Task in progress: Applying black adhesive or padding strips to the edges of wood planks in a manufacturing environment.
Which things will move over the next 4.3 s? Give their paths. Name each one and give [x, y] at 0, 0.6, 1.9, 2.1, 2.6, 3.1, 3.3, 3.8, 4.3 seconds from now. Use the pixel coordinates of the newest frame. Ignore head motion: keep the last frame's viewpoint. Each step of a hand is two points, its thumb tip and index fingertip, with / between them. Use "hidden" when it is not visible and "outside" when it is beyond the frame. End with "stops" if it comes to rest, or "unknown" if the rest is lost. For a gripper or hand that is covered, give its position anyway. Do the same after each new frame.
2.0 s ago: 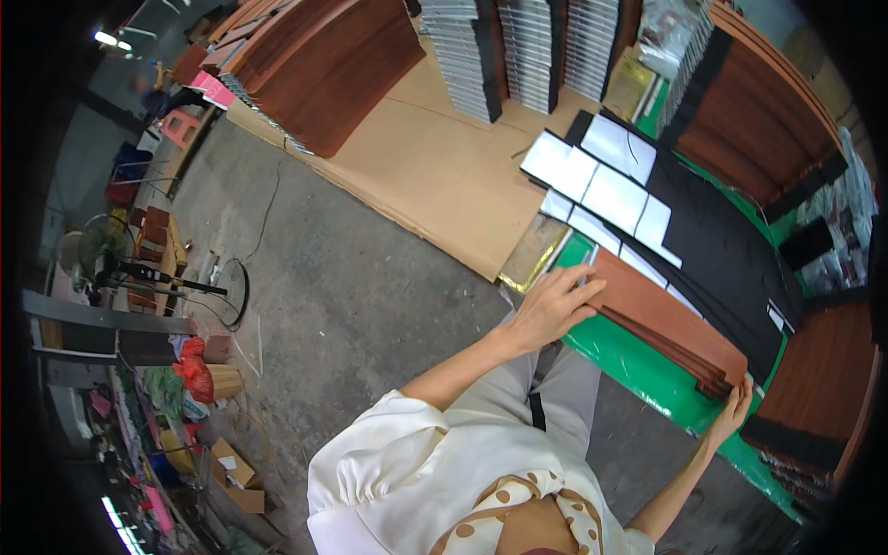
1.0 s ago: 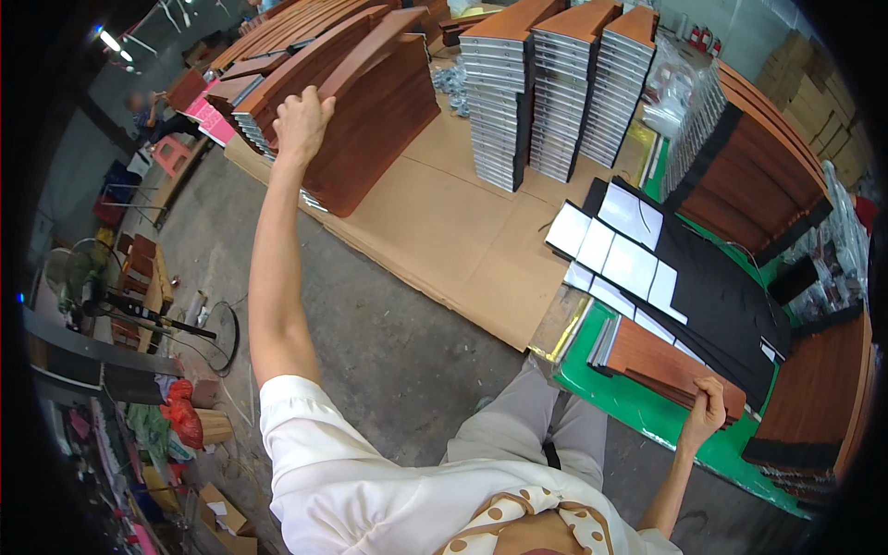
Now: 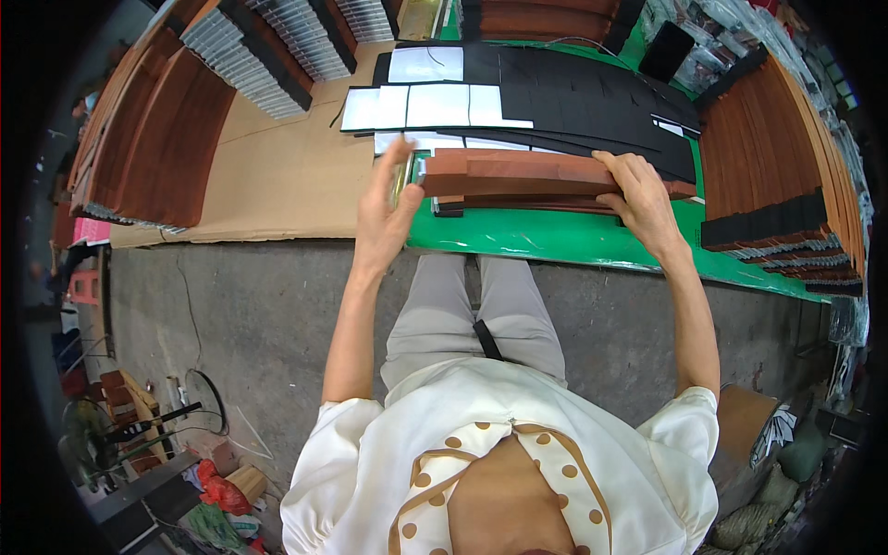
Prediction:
reddish-brown notched wood plank: [534, 166] [540, 174] [551, 176] [551, 176] [551, 176] [534, 173] stops
black adhesive pad: hidden [515, 100] [519, 91] [550, 126] [616, 231] [668, 176] [662, 174] [654, 173] [654, 173]
left hand: [402, 175]/[388, 143] [433, 187]/[432, 169] [457, 86]/[463, 78] [539, 133]/[529, 124] [605, 238]/[611, 217] [650, 189]/[648, 169] [649, 183]/[645, 169] stops
right hand: [605, 200]/[598, 156] [596, 186]/[593, 138] [545, 97]/[541, 94] [578, 136]/[575, 127] [634, 244]/[635, 221] [677, 188]/[677, 173] [674, 183]/[671, 171] [666, 182]/[664, 168] [667, 182]/[664, 169]

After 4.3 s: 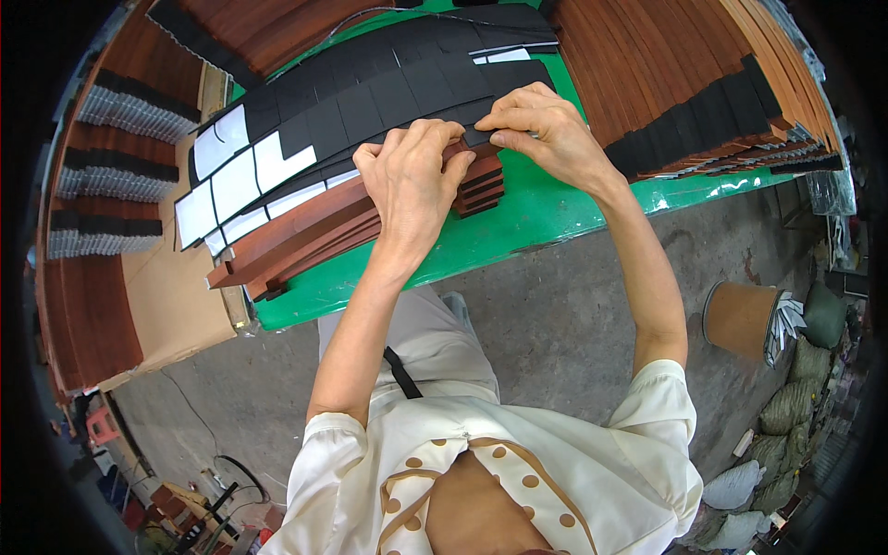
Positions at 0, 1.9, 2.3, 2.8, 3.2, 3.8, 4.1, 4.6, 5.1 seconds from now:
reddish-brown notched wood plank: [347, 204] [306, 220] [346, 194] [254, 194] [286, 160] [281, 154] [277, 227] [309, 232] [309, 232]
black adhesive pad: [476, 137] [504, 129] [549, 118] hidden hidden hidden hidden hidden hidden
left hand: [464, 156]/[453, 139] [439, 189]/[445, 167] [160, 342]/[152, 335] [169, 277]/[165, 266] [248, 195]/[242, 174] [231, 201]/[224, 181] [226, 272]/[218, 256] [219, 246]/[210, 217] [269, 153]/[256, 132]
right hand: [496, 143]/[485, 127] [537, 107]/[521, 101] [566, 104]/[553, 97] [565, 76]/[568, 64] [353, 137]/[339, 98] [374, 136]/[359, 109] [386, 177]/[372, 155] [361, 179]/[346, 131] [282, 125]/[266, 130]

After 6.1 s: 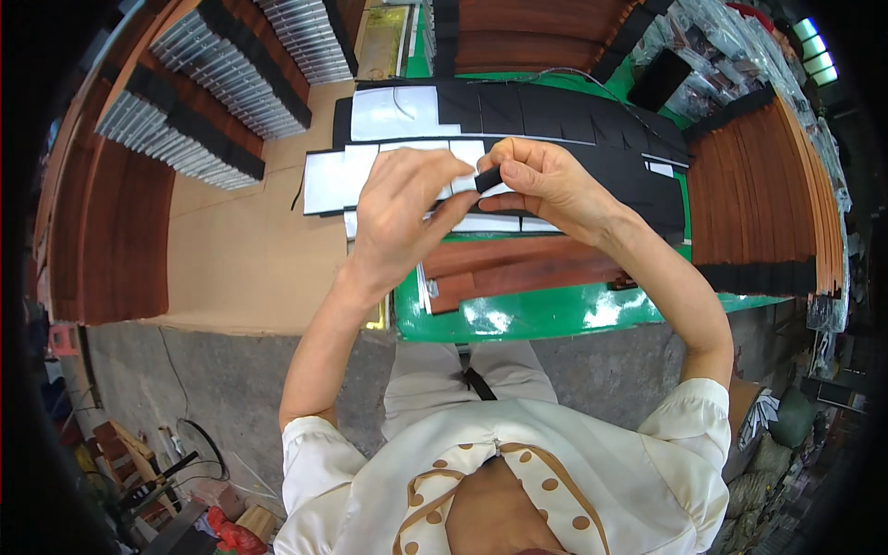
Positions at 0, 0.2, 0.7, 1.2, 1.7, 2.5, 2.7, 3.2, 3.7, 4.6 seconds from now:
reddish-brown notched wood plank: [534, 273] [534, 273] [534, 273] [534, 273] [593, 253] [588, 254] [570, 249] [546, 259] [539, 246] [535, 261]
small stack of wood planks: [520, 253] [520, 253] [520, 253] [520, 253] [520, 253] [520, 253] [520, 253] [520, 253] [520, 253] [537, 282]
black adhesive pad: [487, 179] [504, 264] [483, 354] [477, 320] [454, 279] [454, 278] [447, 283] [443, 274] hidden hidden
left hand: [462, 194]/[461, 169] [480, 273]/[482, 264] [467, 358]/[458, 353] [456, 341]/[426, 300] [444, 290]/[430, 267] [444, 288]/[436, 266] [433, 291]/[439, 272] [418, 287]/[419, 263] [424, 285]/[417, 268] [414, 278]/[418, 271]
right hand: [499, 167]/[488, 173] [515, 246]/[496, 247] [516, 366]/[509, 319] [492, 327]/[482, 306] [470, 285]/[459, 264] [467, 288]/[459, 267] [463, 286]/[457, 272] [648, 229]/[658, 206] [660, 246]/[664, 230] [656, 276]/[637, 266]

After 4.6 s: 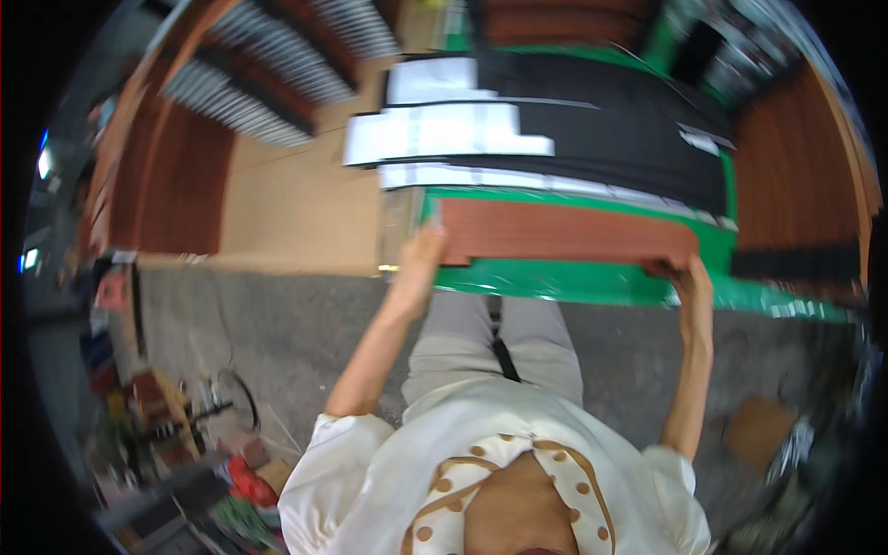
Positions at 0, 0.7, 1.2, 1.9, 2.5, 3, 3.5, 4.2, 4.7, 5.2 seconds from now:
reddish-brown notched wood plank: [566, 230] [548, 233] stops
reddish-brown notched wood plank: hidden [135, 178] [146, 148] [402, 152] [565, 231] [555, 246] stops
black adhesive pad: hidden hidden hidden hidden hidden hidden [482, 88] [467, 72] [449, 207] [458, 279]
left hand: [437, 230]/[445, 228] [192, 221]/[174, 209] [150, 197]/[137, 198] [437, 310]/[458, 267] [453, 243]/[443, 214] [411, 206]/[413, 176] [471, 120]/[459, 97] [437, 94]/[436, 82] [453, 220]/[444, 212] [448, 297]/[423, 246]
right hand: [692, 256]/[674, 246] [745, 260]/[751, 247] [701, 234]/[695, 221] [445, 263]/[445, 216] [620, 245]/[620, 224] [632, 209]/[627, 173] [489, 100]/[487, 93] [474, 65]/[475, 73] [480, 224]/[469, 207] [485, 294]/[472, 270]

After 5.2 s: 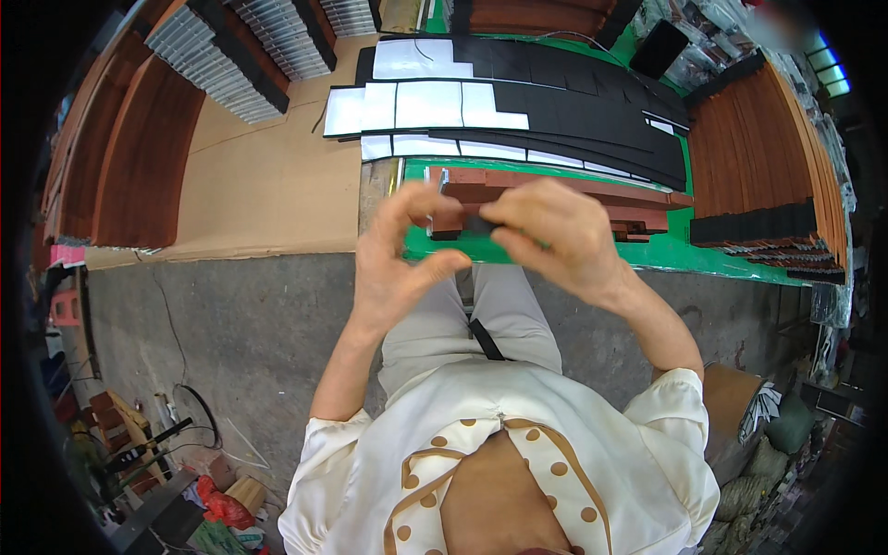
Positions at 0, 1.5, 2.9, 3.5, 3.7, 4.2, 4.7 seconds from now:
reddish-brown notched wood plank: [534, 182] [584, 187] [567, 193] stops
black adhesive pad: [479, 222] hidden [470, 175] stops
black adhesive pad: hidden [510, 99] [512, 98] [545, 99] [595, 130] [667, 233] [699, 212]
left hand: [460, 246]/[437, 193] [447, 199]/[459, 175] [470, 139]/[486, 126] [522, 105]/[533, 77] [560, 118]/[567, 96] [651, 224]/[637, 181] [651, 208]/[658, 184]
right hand: [498, 240]/[491, 213] [477, 202]/[475, 172] [521, 92]/[517, 93] [543, 90]/[532, 103] [610, 103]/[588, 107] [665, 243]/[677, 233] [692, 223]/[700, 209]

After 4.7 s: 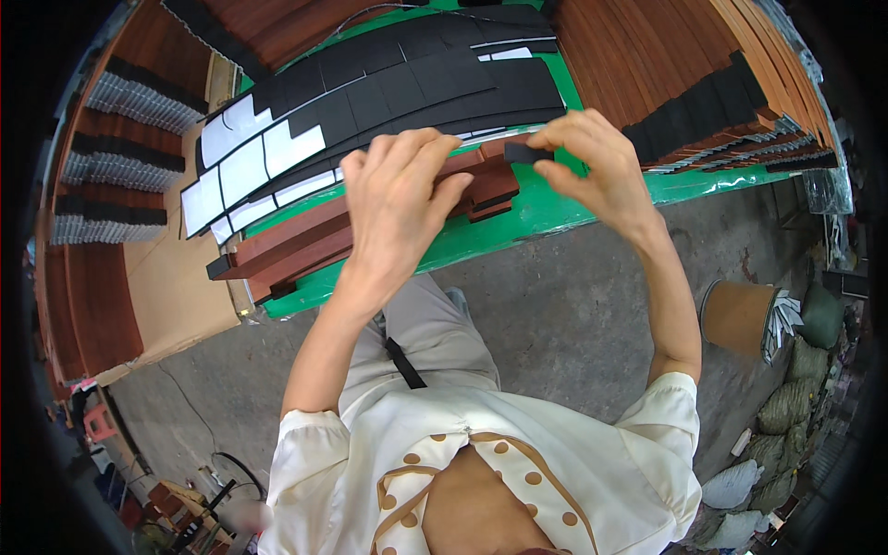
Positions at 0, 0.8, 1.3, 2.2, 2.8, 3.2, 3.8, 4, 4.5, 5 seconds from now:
reddish-brown notched wood plank: [333, 218] [361, 211] [361, 212] [360, 211] [362, 211] [364, 211] [358, 204] [335, 216] [331, 220] [307, 236]
black adhesive pad: [526, 153] [508, 160] [503, 143] [499, 146] [498, 148] [511, 144] [524, 141] [510, 147] hidden hidden
left hand: [458, 178]/[450, 144] [483, 166]/[471, 150] [485, 165]/[474, 151] [483, 165]/[471, 148] [487, 166]/[476, 141] [492, 162]/[478, 144] [497, 163]/[504, 148] [468, 189]/[474, 165] [233, 285]/[243, 272] [236, 298]/[210, 279]
right hand: [543, 167]/[539, 145] [532, 161]/[517, 144] [525, 152]/[517, 135] [522, 153]/[510, 136] [521, 153]/[509, 136] [535, 145]/[528, 125] [546, 128]/[533, 114] [551, 127]/[536, 111] [557, 152]/[554, 137] [579, 152]/[576, 134]

